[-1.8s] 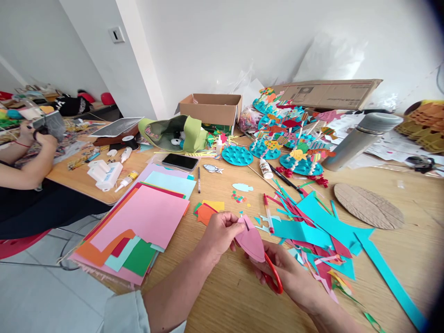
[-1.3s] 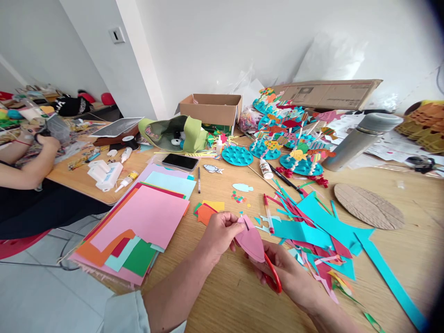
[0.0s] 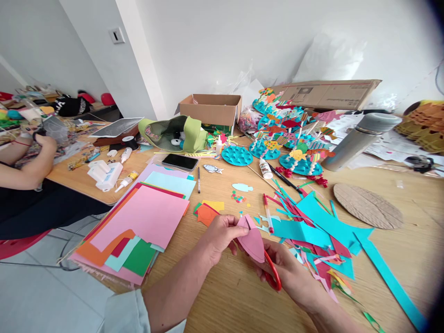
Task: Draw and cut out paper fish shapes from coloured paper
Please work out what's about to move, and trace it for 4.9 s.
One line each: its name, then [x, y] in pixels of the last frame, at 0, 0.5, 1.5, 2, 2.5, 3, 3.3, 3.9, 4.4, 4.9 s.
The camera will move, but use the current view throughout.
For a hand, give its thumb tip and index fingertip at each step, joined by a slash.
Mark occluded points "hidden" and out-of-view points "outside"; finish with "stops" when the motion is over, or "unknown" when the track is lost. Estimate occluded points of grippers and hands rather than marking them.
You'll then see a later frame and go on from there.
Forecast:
red-handled scissors: [267, 261] [262, 253] [261, 254] [264, 257] stops
pink paper fish cutout: [250, 238] [242, 236] [233, 229] [233, 231] [233, 230] [233, 231] [233, 231] [233, 231] [233, 228] [232, 227]
right hand: [245, 261]/[249, 263] [245, 255]/[252, 262] [246, 255]/[255, 266] [249, 256]/[255, 267] [248, 257]/[258, 269] [249, 258]/[256, 272] [250, 257]/[258, 271] [249, 257]/[258, 271] [249, 257]/[255, 267] [250, 255]/[259, 269]

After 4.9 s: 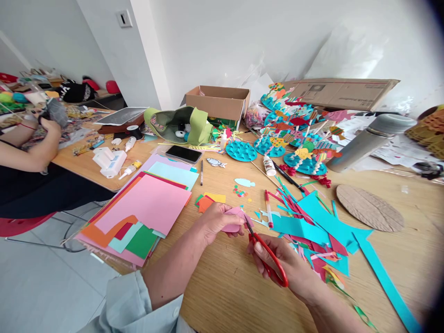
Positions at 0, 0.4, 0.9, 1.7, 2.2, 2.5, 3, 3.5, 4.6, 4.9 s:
pink paper fish cutout: [233, 218] [234, 216] [235, 217] [234, 216] [234, 216] [234, 216] [234, 216] [235, 216] [237, 215] [242, 210]
left hand: [246, 220]/[247, 224] [246, 220]/[247, 222] [247, 220]/[247, 222] [246, 221]/[247, 223] [246, 221]/[246, 223] [246, 221]/[246, 224] [247, 222]/[247, 225] [247, 219]/[247, 223] [246, 213]/[246, 218] [238, 197]/[248, 210]
right hand: [250, 245]/[257, 259] [248, 246]/[258, 259] [249, 244]/[257, 260] [248, 244]/[256, 259] [247, 245]/[257, 260] [249, 242]/[255, 259] [250, 242]/[256, 261] [248, 244]/[257, 260] [248, 243]/[258, 258] [254, 237]/[251, 250]

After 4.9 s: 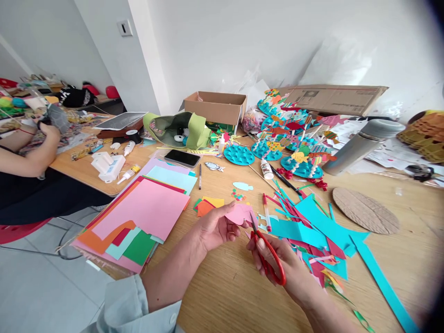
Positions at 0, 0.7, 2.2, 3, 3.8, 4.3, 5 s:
left hand: [236, 201]/[246, 214] [248, 223]/[247, 224] stops

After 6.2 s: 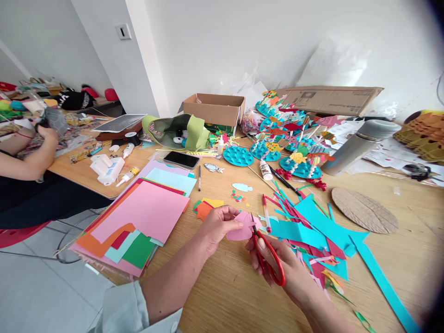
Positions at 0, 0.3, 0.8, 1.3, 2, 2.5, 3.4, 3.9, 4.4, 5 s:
pink paper fish cutout: [241, 228] [241, 232] [241, 235] stops
left hand: [248, 225]/[243, 218] [249, 222]/[245, 225] [248, 225]/[242, 229] [250, 225]/[244, 230] [252, 224]/[241, 230] [252, 224]/[240, 229] [248, 224]/[244, 227] [249, 224]/[242, 228] [250, 224]/[244, 228] [249, 223]/[241, 226]
right hand: [253, 239]/[248, 253] [250, 242]/[251, 259] [249, 244]/[252, 262] [252, 244]/[254, 264] [251, 243]/[253, 263] [251, 241]/[254, 263] [250, 243]/[253, 265] [249, 241]/[252, 262] [250, 241]/[253, 264] [249, 242]/[254, 267]

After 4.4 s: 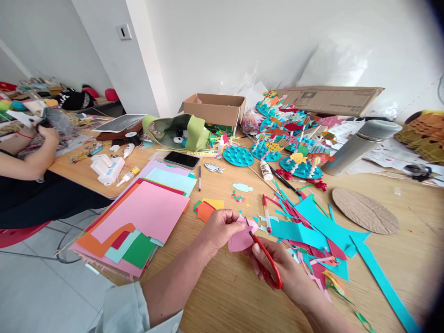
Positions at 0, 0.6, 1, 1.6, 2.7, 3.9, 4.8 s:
pink paper fish cutout: [241, 237] [241, 238] [241, 238] [242, 238] [242, 237] [238, 228] [237, 228]

